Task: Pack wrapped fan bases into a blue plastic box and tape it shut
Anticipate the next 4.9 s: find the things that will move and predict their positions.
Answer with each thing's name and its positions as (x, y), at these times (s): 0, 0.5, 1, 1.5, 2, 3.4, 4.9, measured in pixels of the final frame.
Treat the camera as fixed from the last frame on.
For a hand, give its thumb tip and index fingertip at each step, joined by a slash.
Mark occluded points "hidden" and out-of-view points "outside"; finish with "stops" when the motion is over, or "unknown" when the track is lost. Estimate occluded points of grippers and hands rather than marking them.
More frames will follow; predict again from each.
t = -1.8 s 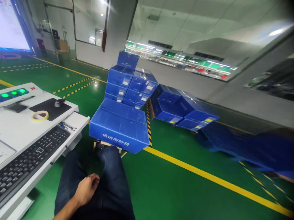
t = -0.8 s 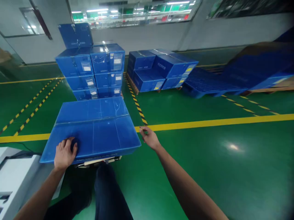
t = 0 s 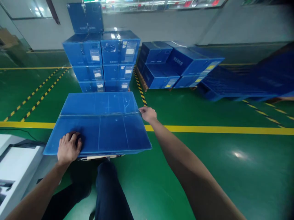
thin cream-colored cutting tool: (141, 111) (143, 112) (146, 121) (127, 139) (99, 129) (134, 110) (124, 107)
left hand: (80, 138)/(79, 134) (80, 138)/(79, 134) (80, 139)/(79, 134) (116, 147)/(115, 136) (97, 133)/(97, 129) (128, 109)/(131, 110) (118, 109)/(121, 110)
right hand: (140, 110)/(139, 110) (141, 114)/(139, 113) (144, 122)/(142, 122) (125, 126)/(126, 123) (136, 124)/(141, 120) (142, 116)/(141, 120) (138, 106)/(139, 108)

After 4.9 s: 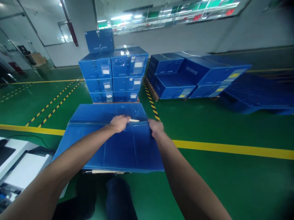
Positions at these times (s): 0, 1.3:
thin cream-colored cutting tool: (132, 120) (120, 123)
left hand: (126, 122)/(128, 123) (112, 124)/(118, 122)

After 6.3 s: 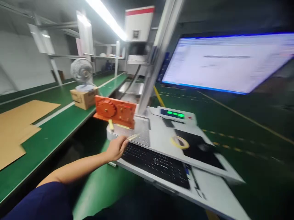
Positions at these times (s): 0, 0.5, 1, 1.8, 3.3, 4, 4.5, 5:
strip of clear packing tape: hidden hidden hidden outside hidden hidden hidden (241, 161)

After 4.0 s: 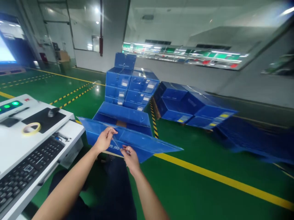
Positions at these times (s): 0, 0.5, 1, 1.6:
blue plastic box with flaps: (123, 131) (123, 133) (124, 136) (115, 135)
strip of clear packing tape: (117, 143) (116, 141) (44, 116) hidden
left hand: (113, 130)/(116, 133) (109, 133)/(112, 136) (52, 125)/(56, 125) (91, 176)/(93, 170)
right hand: (121, 148)/(124, 153) (129, 149)/(130, 139) (129, 138)/(130, 135) (94, 185)/(97, 185)

